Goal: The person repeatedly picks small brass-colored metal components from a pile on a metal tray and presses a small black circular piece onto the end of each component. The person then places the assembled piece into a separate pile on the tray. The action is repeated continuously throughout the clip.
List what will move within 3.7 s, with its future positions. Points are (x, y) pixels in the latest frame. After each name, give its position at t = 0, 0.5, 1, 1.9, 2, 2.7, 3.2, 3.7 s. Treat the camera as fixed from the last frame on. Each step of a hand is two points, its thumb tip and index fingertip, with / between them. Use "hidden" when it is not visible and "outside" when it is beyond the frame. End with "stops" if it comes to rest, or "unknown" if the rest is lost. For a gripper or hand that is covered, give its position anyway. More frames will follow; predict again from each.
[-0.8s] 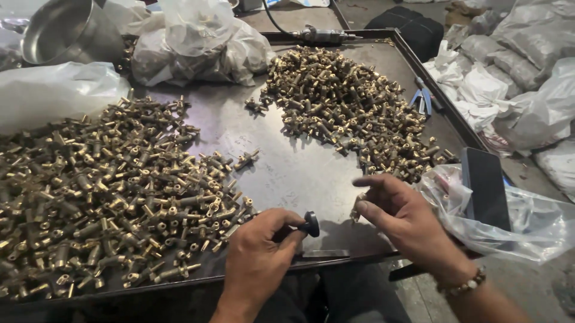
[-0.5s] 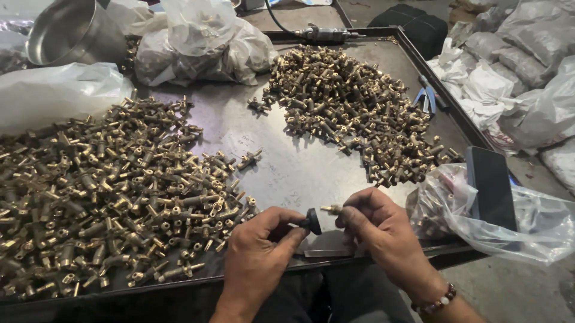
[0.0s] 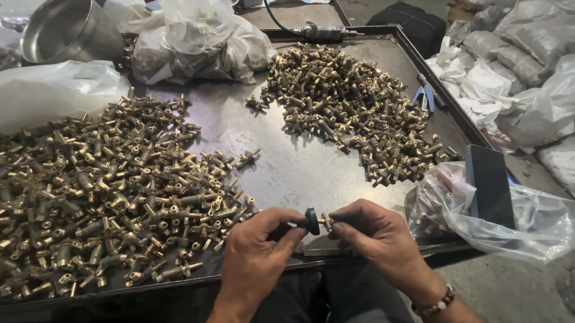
black round knob: (311, 222) (316, 231) (313, 224) (320, 231) (319, 231) (306, 217) (313, 221) (310, 219)
left hand: (303, 230)/(302, 221) (305, 234)/(305, 221) (304, 231)/(305, 217) (309, 238)/(310, 227) (309, 239)/(309, 227) (296, 223)/(296, 210) (304, 227)/(302, 219) (300, 223)/(303, 212)
right hand: (339, 228)/(332, 220) (335, 240)/(333, 230) (333, 230)/(331, 222) (336, 234)/(332, 227) (335, 234)/(330, 228) (323, 221)/(321, 215) (330, 224)/(323, 221) (328, 223)/(323, 216)

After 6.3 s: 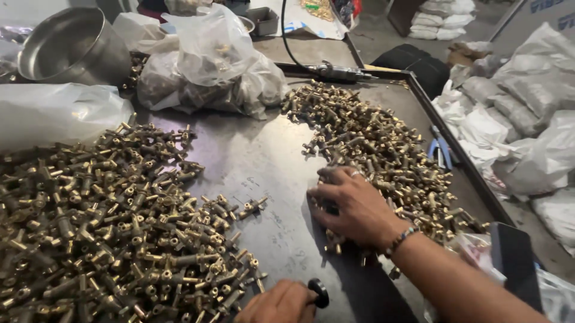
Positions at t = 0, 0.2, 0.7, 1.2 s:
black round knob: (317, 293) (325, 292) (328, 298) (335, 306)
handful of brass components: (346, 224) (366, 262) (383, 300) (389, 302)
left hand: (308, 301)/(304, 300) (317, 304)/(314, 295) (319, 312)/(314, 299) (324, 318)/(317, 299)
right hand: (316, 215)/(311, 194) (329, 257)/(323, 221) (361, 257)/(358, 236) (374, 253)/(372, 242)

